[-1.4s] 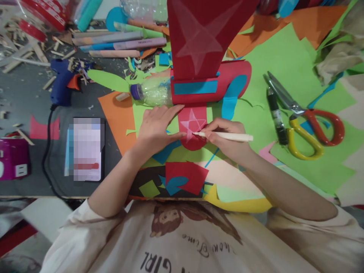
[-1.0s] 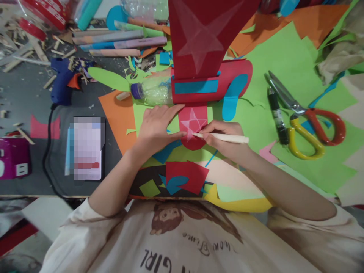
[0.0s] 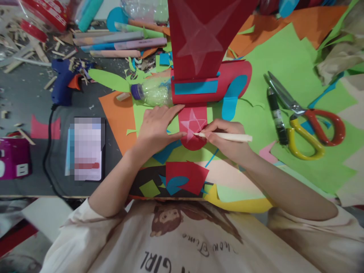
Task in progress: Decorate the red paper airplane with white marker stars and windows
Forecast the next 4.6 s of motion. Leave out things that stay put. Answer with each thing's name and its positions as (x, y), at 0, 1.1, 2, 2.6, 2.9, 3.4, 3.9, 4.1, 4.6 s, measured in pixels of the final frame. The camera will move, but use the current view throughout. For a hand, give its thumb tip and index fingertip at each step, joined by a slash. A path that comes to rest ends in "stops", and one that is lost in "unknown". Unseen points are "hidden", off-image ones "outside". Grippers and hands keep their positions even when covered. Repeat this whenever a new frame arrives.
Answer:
white marker: (224, 136) (228, 132) (227, 132) (232, 130) (230, 128) stops
right hand: (201, 133)/(204, 140) (207, 132)/(209, 138) (205, 132)/(209, 138) (211, 129)/(211, 133) (202, 125)/(213, 133) (204, 130)/(214, 137) (203, 128)/(212, 135) (203, 124)/(213, 133) (203, 130)/(213, 137)

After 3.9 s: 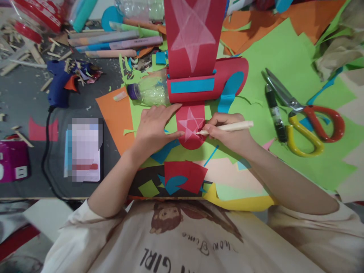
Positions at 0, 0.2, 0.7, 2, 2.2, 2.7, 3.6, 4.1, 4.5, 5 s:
right hand: (201, 127)/(210, 134) (201, 123)/(210, 132) (201, 129)/(211, 136) (203, 127)/(212, 134) (203, 130)/(215, 136) (204, 123)/(212, 131) (205, 121)/(213, 130) (204, 130)/(217, 135) (207, 122)/(215, 131) (207, 129)/(219, 135)

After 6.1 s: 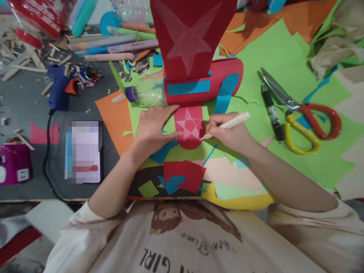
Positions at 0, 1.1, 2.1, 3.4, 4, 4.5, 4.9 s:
white marker: (225, 127) (214, 128) (214, 129) (213, 130) (215, 128) stops
right hand: (206, 130)/(218, 135) (192, 129)/(195, 132) (194, 131)/(197, 135) (193, 130)/(195, 133) (195, 129)/(200, 133) (197, 123)/(200, 126) (196, 125)/(199, 129)

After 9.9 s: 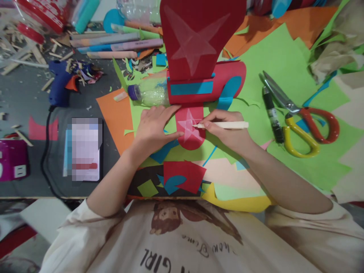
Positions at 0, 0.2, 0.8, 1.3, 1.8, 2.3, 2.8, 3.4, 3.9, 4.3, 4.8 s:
right hand: (200, 124)/(201, 129) (201, 127)/(202, 133) (201, 122)/(201, 125) (201, 127)/(203, 132) (203, 120)/(204, 125) (200, 127)/(204, 133) (204, 122)/(206, 128) (205, 120)/(208, 127) (202, 125)/(207, 131) (203, 123)/(207, 130) (203, 116)/(205, 121)

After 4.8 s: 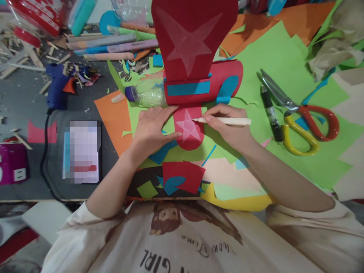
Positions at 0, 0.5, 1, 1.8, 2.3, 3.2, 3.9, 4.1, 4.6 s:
right hand: (201, 116)/(203, 121) (203, 117)/(203, 123) (201, 119)/(205, 126) (209, 119)/(209, 126) (206, 119)/(208, 127) (206, 118)/(207, 125) (209, 117)/(209, 124) (209, 118)/(209, 125) (203, 119)/(207, 127)

